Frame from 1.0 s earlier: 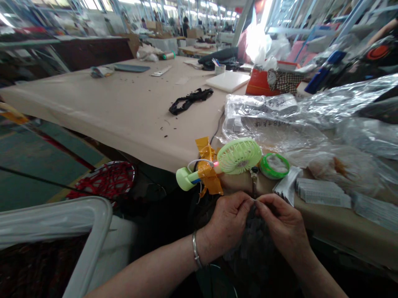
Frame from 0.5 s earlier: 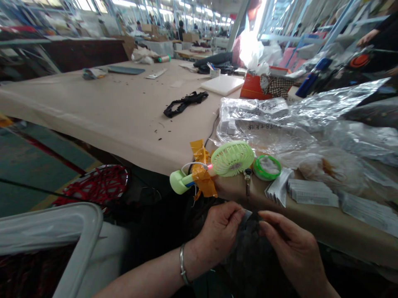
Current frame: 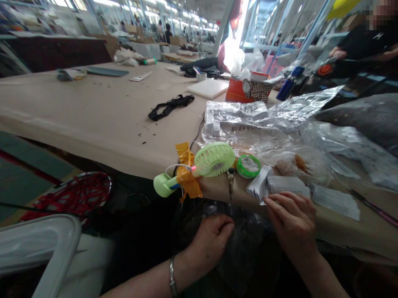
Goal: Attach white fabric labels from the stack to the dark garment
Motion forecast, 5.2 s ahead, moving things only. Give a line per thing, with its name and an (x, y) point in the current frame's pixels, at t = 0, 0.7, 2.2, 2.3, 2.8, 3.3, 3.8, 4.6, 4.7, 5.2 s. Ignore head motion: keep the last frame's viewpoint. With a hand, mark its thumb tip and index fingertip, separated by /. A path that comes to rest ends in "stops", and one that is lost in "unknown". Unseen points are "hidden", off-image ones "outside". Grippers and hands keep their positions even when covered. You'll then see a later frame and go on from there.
white fabric label bundle: (264, 190) (253, 235) (251, 244) (250, 243) (251, 243) (244, 241) (246, 254) (242, 253) (240, 253) (232, 252)
left hand: (233, 227)/(237, 234) (258, 220)/(263, 226) (257, 222)/(258, 229) (257, 223)/(257, 230) (261, 225)/(261, 234) (252, 221)/(249, 233) (254, 234)/(260, 247) (255, 237)/(256, 254) (254, 236)/(255, 253) (244, 231)/(247, 244)
right hand: (268, 205)/(265, 201) (281, 210)/(283, 194) (315, 218)/(323, 203) (322, 223)/(321, 209) (270, 255)/(262, 255) (251, 255)/(241, 254) (255, 248)/(247, 225) (252, 244)/(248, 221) (251, 243)/(245, 222) (244, 235)/(241, 217)

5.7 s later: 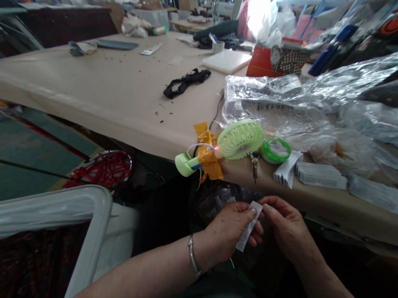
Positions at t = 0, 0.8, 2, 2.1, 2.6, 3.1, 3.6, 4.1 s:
white fabric label bundle: (249, 225) (253, 191) (250, 196) hidden hidden hidden hidden hidden
white fabric label bundle: hidden hidden hidden hidden hidden (292, 178) (274, 220) (273, 225)
left hand: (263, 207)/(263, 220) (251, 190)/(256, 197) (245, 192)/(249, 203) (242, 193)/(247, 195) (244, 206)/(248, 211) (275, 215)/(274, 222) (288, 205)/(287, 210) (280, 207)/(286, 215)
right hand: (263, 206)/(260, 206) (256, 189)/(255, 194) (269, 199)/(267, 195) (284, 190)/(280, 189) (306, 177)/(306, 177) (300, 194)/(295, 193) (309, 212)/(309, 195) (321, 204)/(315, 200)

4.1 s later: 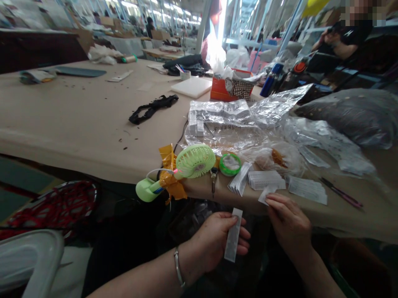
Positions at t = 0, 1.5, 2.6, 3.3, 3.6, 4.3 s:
white fabric label bundle: (233, 235) (227, 241) (222, 245) (222, 255) (216, 246) (209, 242)
left hand: (238, 216)/(244, 223) (233, 221)/(238, 227) (232, 225)/(237, 235) (235, 241)/(234, 255) (230, 236)/(231, 242) (220, 228)/(220, 238)
right hand: (268, 207)/(264, 205) (299, 216)/(294, 210) (241, 240)/(238, 234) (231, 247)/(221, 229) (226, 238)/(222, 217) (217, 222)/(219, 225)

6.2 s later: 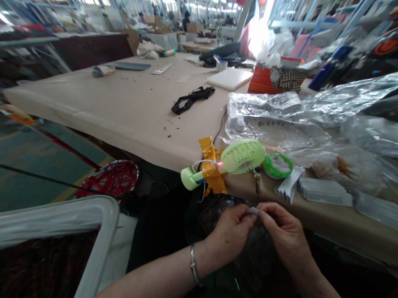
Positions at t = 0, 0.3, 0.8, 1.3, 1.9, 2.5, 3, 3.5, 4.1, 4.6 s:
white fabric label bundle: (253, 212) (256, 206) (258, 202) (257, 210) hidden hidden hidden hidden hidden hidden
white fabric label bundle: hidden hidden hidden hidden (293, 190) (281, 232) (280, 237) (286, 239) (277, 244) (279, 242)
left hand: (257, 217)/(258, 226) (253, 204)/(256, 213) (253, 201)/(258, 211) (254, 205)/(258, 217) (255, 218)/(259, 224) (291, 218)/(297, 223) (289, 222)/(297, 230) (300, 225)/(299, 233) (285, 226)/(292, 234) (290, 227)/(294, 238)
right hand: (259, 213)/(258, 215) (261, 207)/(259, 209) (261, 203)/(260, 206) (264, 213)/(262, 207) (297, 208)/(291, 202) (313, 224)/(315, 204) (326, 227)/(319, 220) (295, 256)/(284, 254) (358, 228)/(365, 211) (352, 251)/(349, 245)

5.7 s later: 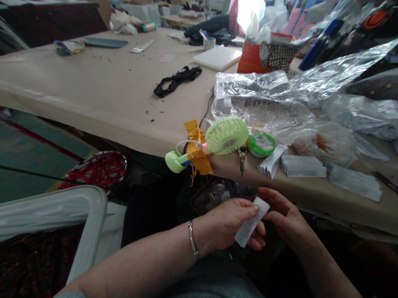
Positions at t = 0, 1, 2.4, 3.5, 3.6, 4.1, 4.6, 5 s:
white fabric label bundle: (251, 222) (241, 216) (242, 182) (229, 186) (226, 190) hidden hidden hidden
white fabric label bundle: hidden hidden hidden hidden hidden (274, 185) (265, 211) (267, 210)
left hand: (266, 204)/(267, 218) (257, 203)/(255, 216) (238, 179)/(241, 189) (233, 186)/(236, 181) (233, 189)/(236, 186) (269, 190)/(271, 199) (271, 195)/(277, 199) (278, 196)/(281, 202)
right hand: (266, 214)/(261, 193) (254, 210)/(249, 193) (245, 182)/(244, 183) (274, 187)/(271, 180) (275, 183)/(275, 171) (280, 203)/(273, 199) (293, 187)/(293, 175) (293, 209)/(285, 205)

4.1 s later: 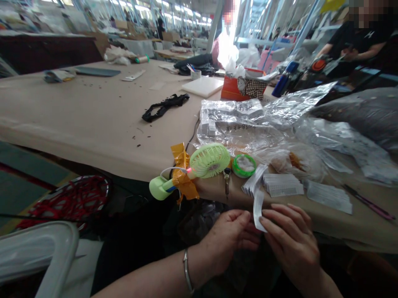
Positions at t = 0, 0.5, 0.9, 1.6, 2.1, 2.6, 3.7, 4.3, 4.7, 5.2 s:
white fabric label bundle: (259, 207) (254, 236) (255, 235) (248, 237) (247, 239) (243, 239) (244, 255) (242, 269) (235, 257) (233, 258)
left hand: (253, 213)/(257, 222) (257, 217)/(263, 221) (264, 219)/(267, 224) (256, 217)/(259, 222) (251, 219)/(255, 225) (257, 233)/(255, 232) (257, 237)/(261, 248) (261, 262)/(260, 274) (252, 248)/(250, 258) (252, 251)/(248, 258)
right hand: (266, 226)/(258, 222) (277, 206)/(276, 194) (278, 231)/(270, 228) (274, 242)/(266, 229) (320, 220)/(314, 211) (248, 252)/(238, 254) (252, 226)/(253, 231) (251, 264)/(240, 250) (248, 243)/(241, 220) (245, 243)/(237, 226)

